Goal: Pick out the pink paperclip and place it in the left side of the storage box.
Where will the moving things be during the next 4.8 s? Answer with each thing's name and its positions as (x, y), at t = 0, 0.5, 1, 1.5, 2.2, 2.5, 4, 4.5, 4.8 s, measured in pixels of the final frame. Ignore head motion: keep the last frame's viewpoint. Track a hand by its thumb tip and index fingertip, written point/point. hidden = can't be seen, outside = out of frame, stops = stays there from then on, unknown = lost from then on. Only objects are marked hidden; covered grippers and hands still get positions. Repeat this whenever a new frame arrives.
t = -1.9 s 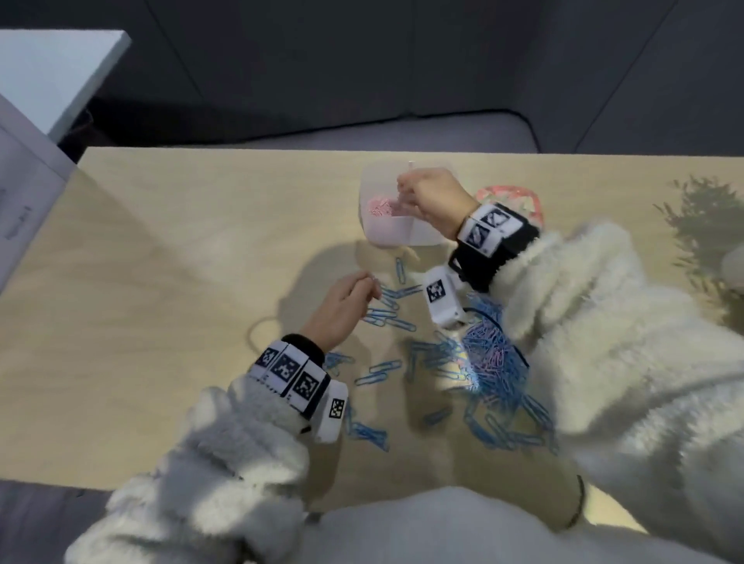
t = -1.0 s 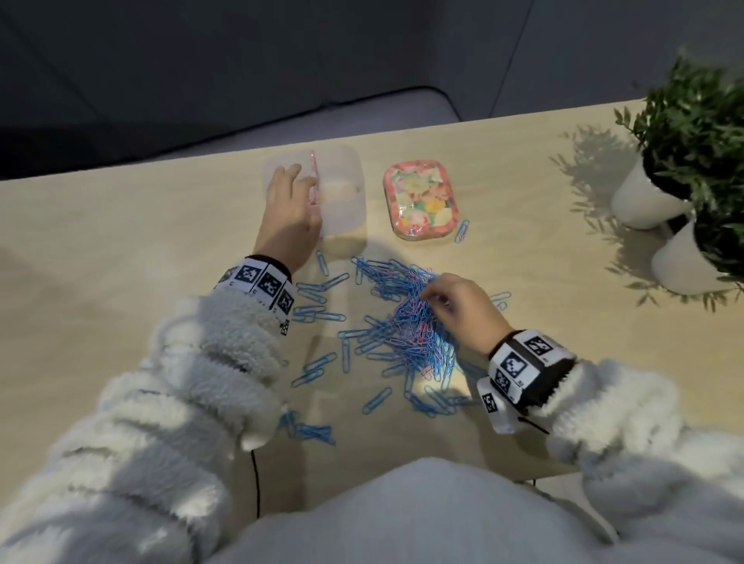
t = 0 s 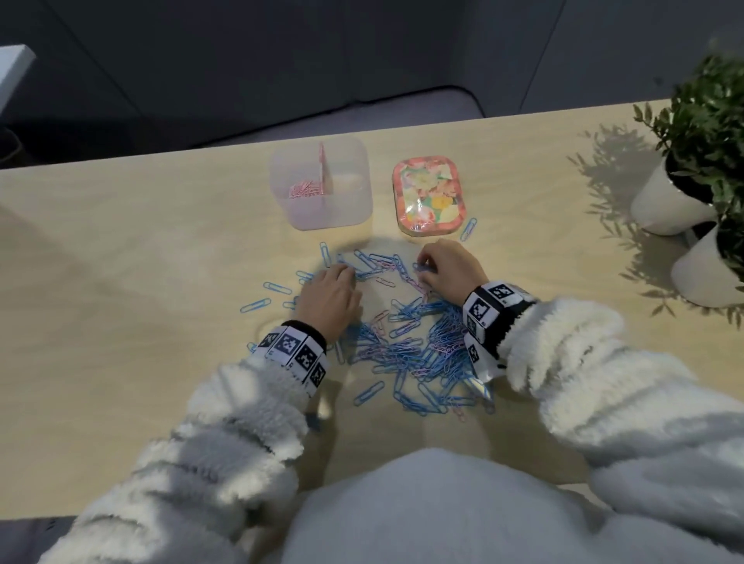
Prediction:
small bunch of pink paperclips: hidden hidden (409, 288) (439, 268) (396, 260) (413, 243) hidden hidden hidden
left hand: (358, 289)/(352, 274) (393, 270)/(392, 260) (392, 283)/(390, 278) (377, 282)/(372, 269) (367, 293)/(368, 291) (370, 297)/(368, 296) (368, 322)/(375, 309) (389, 324)/(382, 315) (371, 324)/(376, 316)
right hand: (423, 273)/(424, 267) (471, 261)/(464, 258) (417, 285)/(418, 283) (437, 272)/(433, 271) (397, 259)/(400, 263) (419, 250)/(421, 250) (331, 179)/(308, 173) (446, 282)/(455, 283) (437, 286)/(435, 289)

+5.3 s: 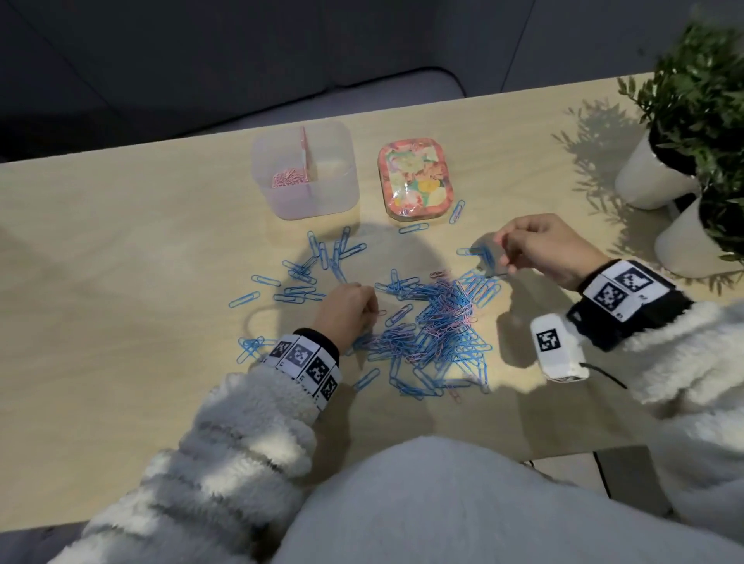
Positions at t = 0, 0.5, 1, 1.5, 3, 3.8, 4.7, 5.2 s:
small bunch of pink paperclips: (498, 241) (435, 269) (459, 265) (484, 261) hidden (467, 269) (480, 283) (488, 288)
left hand: (371, 310)/(373, 307) (367, 294)/(369, 291) (376, 267)/(374, 276) (434, 291)/(433, 285) (411, 274)/(413, 272) (451, 269)/(450, 272) (446, 263)/(442, 258) (426, 252)/(418, 258)
right hand: (510, 246)/(496, 249) (437, 268)/(434, 267) (440, 273)/(440, 273) (485, 261)/(491, 266) (443, 285)/(446, 288) (472, 266)/(465, 268) (487, 284)/(474, 278) (488, 297)/(491, 297)

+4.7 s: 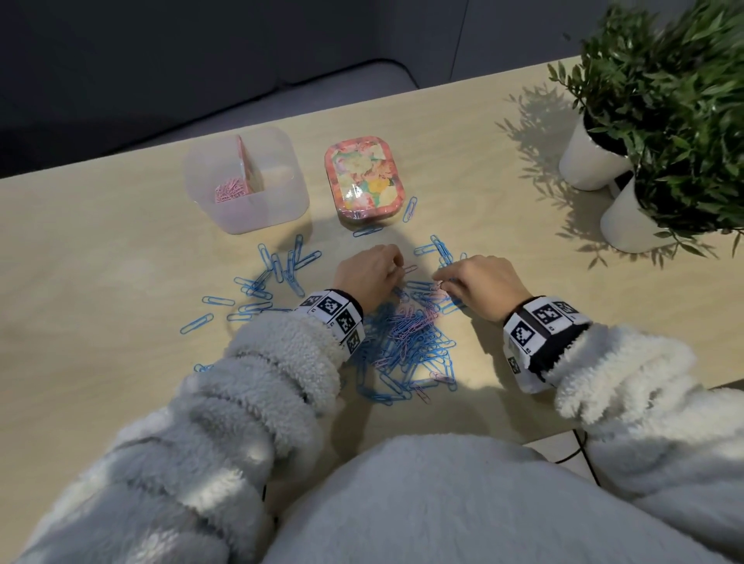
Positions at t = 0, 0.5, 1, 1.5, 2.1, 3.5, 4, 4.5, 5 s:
small bunch of pink paperclips: (438, 280) (447, 284) (345, 225) (216, 150) hidden hidden hidden hidden hidden
small bunch of pink paperclips: hidden hidden hidden hidden hidden (476, 295) (437, 298) (426, 307) (473, 299)
left hand: (402, 264)/(399, 259) (380, 255)/(373, 262) (202, 171)/(208, 180) (169, 167)/(196, 159) (345, 306)/(353, 303) (407, 276)/(409, 275) (397, 276)/(394, 297) (404, 298)/(395, 301) (375, 271)/(386, 280)
right hand: (445, 280)/(432, 275) (448, 293)/(451, 292) (386, 225)/(389, 223) (236, 162)/(220, 164) (434, 215)/(414, 221) (476, 285)/(469, 290) (436, 301)/(435, 305) (425, 307)/(433, 307) (466, 283)/(458, 272)

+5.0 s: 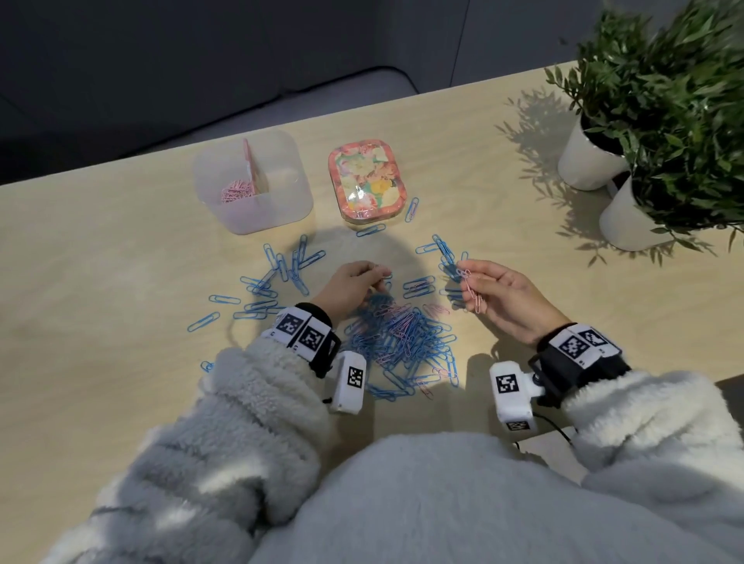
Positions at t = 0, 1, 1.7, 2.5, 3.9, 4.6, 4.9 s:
small bunch of pink paperclips: (474, 295) (437, 271) (448, 306) (415, 284) (230, 157) hidden hidden
left hand: (378, 270)/(389, 278) (401, 298)/(397, 298) (371, 270)/(382, 275) (350, 264)/(354, 273) (257, 280)/(269, 298) (227, 147)/(241, 162) (245, 178)/(246, 173)
right hand: (467, 280)/(459, 270) (430, 277)/(432, 279) (431, 308)/(442, 310) (398, 291)/(402, 299) (228, 149)/(226, 147) (307, 146)/(285, 151) (393, 233)/(377, 240)

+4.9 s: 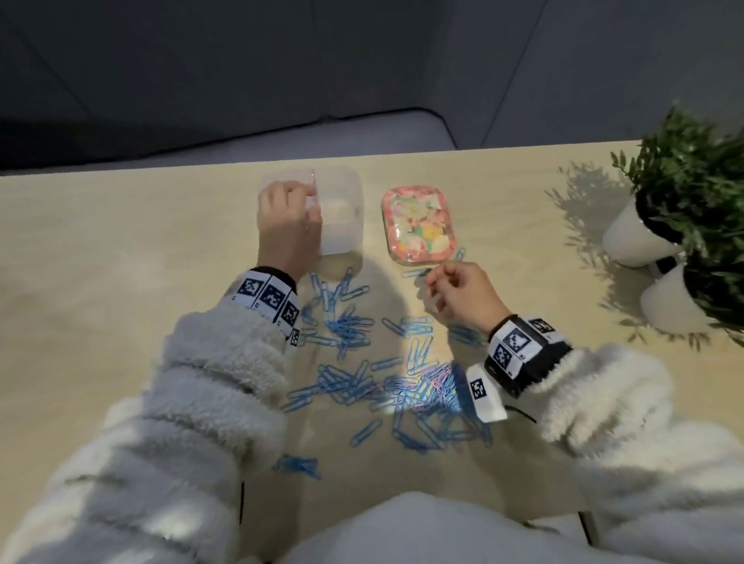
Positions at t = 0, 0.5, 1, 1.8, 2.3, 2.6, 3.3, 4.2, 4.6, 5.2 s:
small bunch of pink paperclips: hidden hidden (437, 339) (453, 340) (399, 325) (367, 317) hidden (448, 342) (415, 369) (464, 334)
left hand: (313, 209)/(311, 203) (356, 334)/(356, 323) (370, 321)/(362, 315) (398, 343)/(393, 350) (310, 345)/(315, 333) (310, 348)/(308, 359) (341, 344)/(334, 348) (354, 346)/(357, 342) (382, 359)/(381, 354) (375, 355)/(380, 369)
right hand: (444, 282)/(429, 287) (427, 325)/(424, 328) (442, 334)/(449, 345) (448, 328)/(446, 332) (329, 349)/(341, 332) (365, 309)/(377, 312) (378, 344)/(379, 336) (450, 337)/(438, 333) (399, 378)/(411, 379) (448, 338)/(452, 355)

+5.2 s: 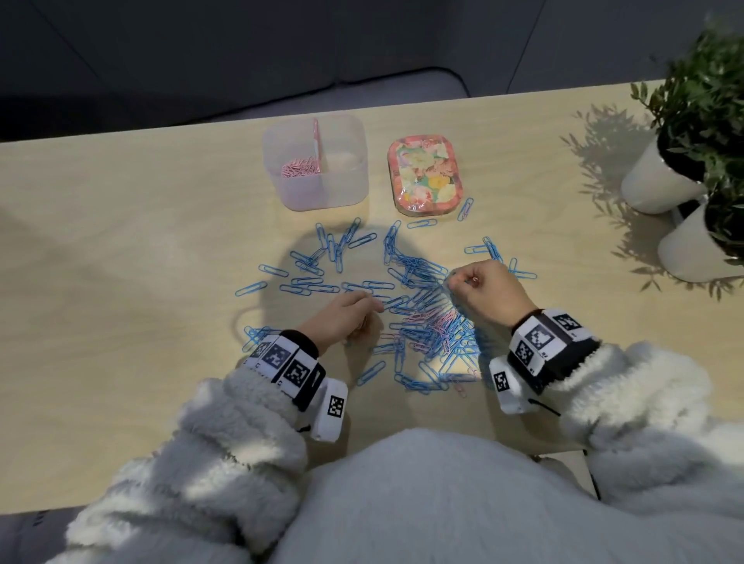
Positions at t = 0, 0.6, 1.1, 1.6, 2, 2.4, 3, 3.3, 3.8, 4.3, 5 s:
small bunch of pink paperclips: (468, 280) (469, 290) (469, 298) (466, 293) (463, 288) (461, 284) (442, 254) (431, 238) (411, 208) (296, 155) hidden
left hand: (379, 300)/(383, 312) (385, 328)/(378, 331) (394, 282)/(392, 291) (401, 282)/(397, 283) (407, 296)/(406, 294) (380, 293)/(375, 296) (421, 291)/(416, 301) (418, 308)/(418, 305) (393, 306)/(391, 309) (308, 257)/(300, 259) (275, 153)/(262, 130)
right hand: (453, 285)/(455, 300) (418, 313)/(425, 316) (464, 291)/(460, 282) (434, 307)/(444, 302) (438, 313)/(449, 311) (448, 287)/(452, 299) (443, 313)/(444, 313) (448, 310)/(451, 308) (400, 192)/(403, 202) (298, 143)/(292, 153) (392, 192)/(375, 195)

